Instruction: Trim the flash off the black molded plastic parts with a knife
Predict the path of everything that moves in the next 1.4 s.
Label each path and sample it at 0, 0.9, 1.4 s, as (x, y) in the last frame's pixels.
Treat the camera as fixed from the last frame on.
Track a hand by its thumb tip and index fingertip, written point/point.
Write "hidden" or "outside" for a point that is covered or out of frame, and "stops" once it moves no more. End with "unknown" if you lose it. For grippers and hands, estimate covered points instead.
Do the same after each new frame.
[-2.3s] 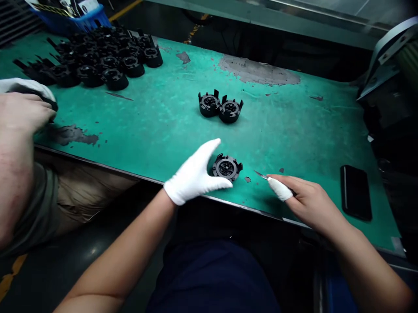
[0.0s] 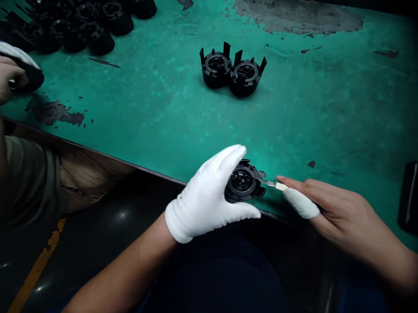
small trimming knife: (283, 187) (274, 185) (274, 186)
left hand: (263, 221)/(247, 151) (280, 212)/(253, 151) (279, 208)/(254, 153)

